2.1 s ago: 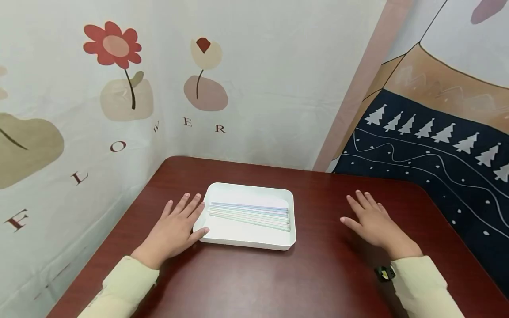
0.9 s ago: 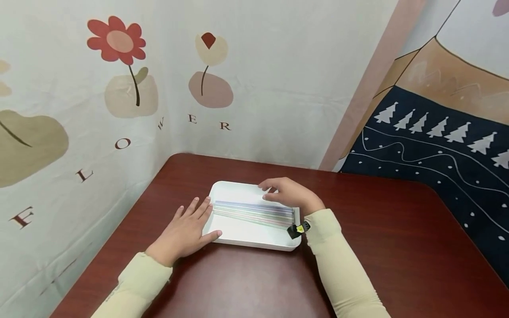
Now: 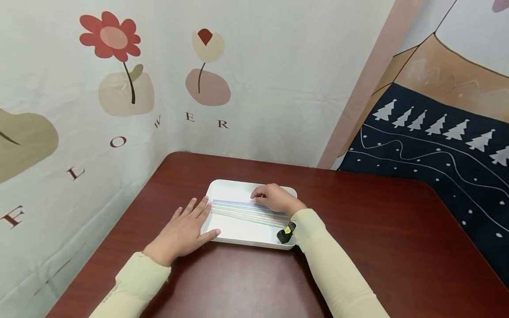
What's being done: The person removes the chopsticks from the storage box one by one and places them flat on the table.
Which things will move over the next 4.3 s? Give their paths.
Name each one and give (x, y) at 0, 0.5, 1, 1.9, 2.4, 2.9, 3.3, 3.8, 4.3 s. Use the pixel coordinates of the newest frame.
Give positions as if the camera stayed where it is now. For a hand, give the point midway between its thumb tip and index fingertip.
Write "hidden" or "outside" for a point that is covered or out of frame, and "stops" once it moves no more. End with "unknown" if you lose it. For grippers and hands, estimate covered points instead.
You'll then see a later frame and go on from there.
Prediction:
purple chopstick: (251, 203) (251, 203) (251, 203) (253, 201) (252, 199) (251, 197) (260, 189) (314, 189) (342, 198)
right hand: (246, 201) (245, 201) (245, 203) (245, 203) (245, 200) (246, 198) (257, 189) (309, 190) (336, 198)

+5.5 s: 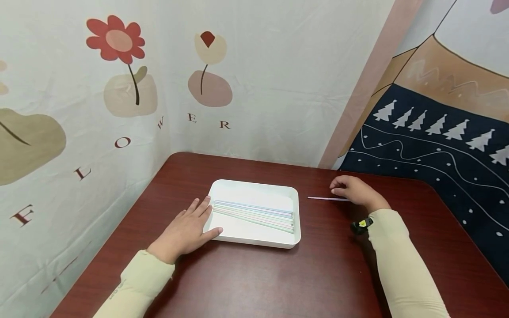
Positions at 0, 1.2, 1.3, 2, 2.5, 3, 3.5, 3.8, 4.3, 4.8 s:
light blue chopstick: (253, 207) (253, 207) (253, 207) (253, 207) (254, 204) (254, 199) (258, 189) (273, 187) (319, 192) (346, 203)
right hand: (326, 191) (247, 200) (246, 201) (246, 205) (244, 205) (245, 201) (250, 189) (268, 187) (313, 192) (341, 204)

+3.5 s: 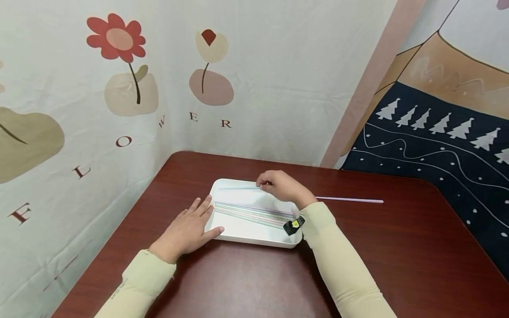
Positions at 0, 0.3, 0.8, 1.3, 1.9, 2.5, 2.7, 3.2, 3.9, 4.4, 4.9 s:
light blue chopstick: (259, 188) (275, 186) (321, 191) (348, 203) (350, 206) stops
right hand: (252, 188) (269, 186) (315, 192) (343, 204) (343, 207) (338, 202) (325, 194) (270, 192) (247, 201) (247, 206) (247, 208)

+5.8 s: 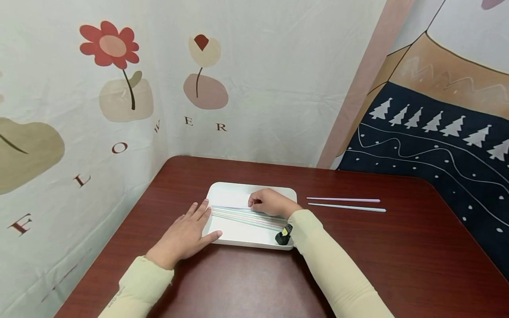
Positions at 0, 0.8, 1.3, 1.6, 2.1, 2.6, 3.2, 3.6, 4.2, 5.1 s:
pink chopstick: (251, 208) (251, 207) (252, 201) (257, 194) (281, 184) (332, 198) (350, 211) stops
right hand: (244, 209) (244, 208) (245, 201) (250, 195) (276, 185) (327, 200) (344, 213) (343, 216) (315, 200) (247, 197)

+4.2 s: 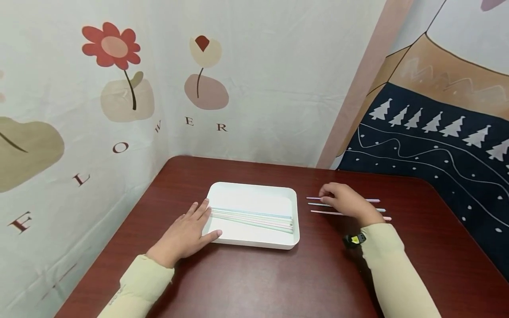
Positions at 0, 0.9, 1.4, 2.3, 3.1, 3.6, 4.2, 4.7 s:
light blue chopstick: (252, 212) (252, 212) (252, 212) (250, 210) (251, 195) (284, 189) (327, 200) (350, 213)
right hand: (315, 200) (248, 197) (239, 210) (240, 211) (241, 196) (277, 191) (318, 202) (341, 215)

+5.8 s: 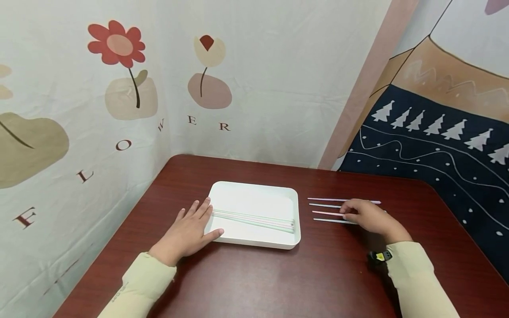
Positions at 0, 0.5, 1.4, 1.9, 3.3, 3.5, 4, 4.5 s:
pale pink chopstick: (254, 215) (254, 215) (254, 215) (254, 215) (254, 208) (254, 204) (259, 194) (276, 187)
right hand: (336, 216) (285, 198) (248, 211) (245, 214) (245, 207) (246, 203) (249, 194) (268, 189)

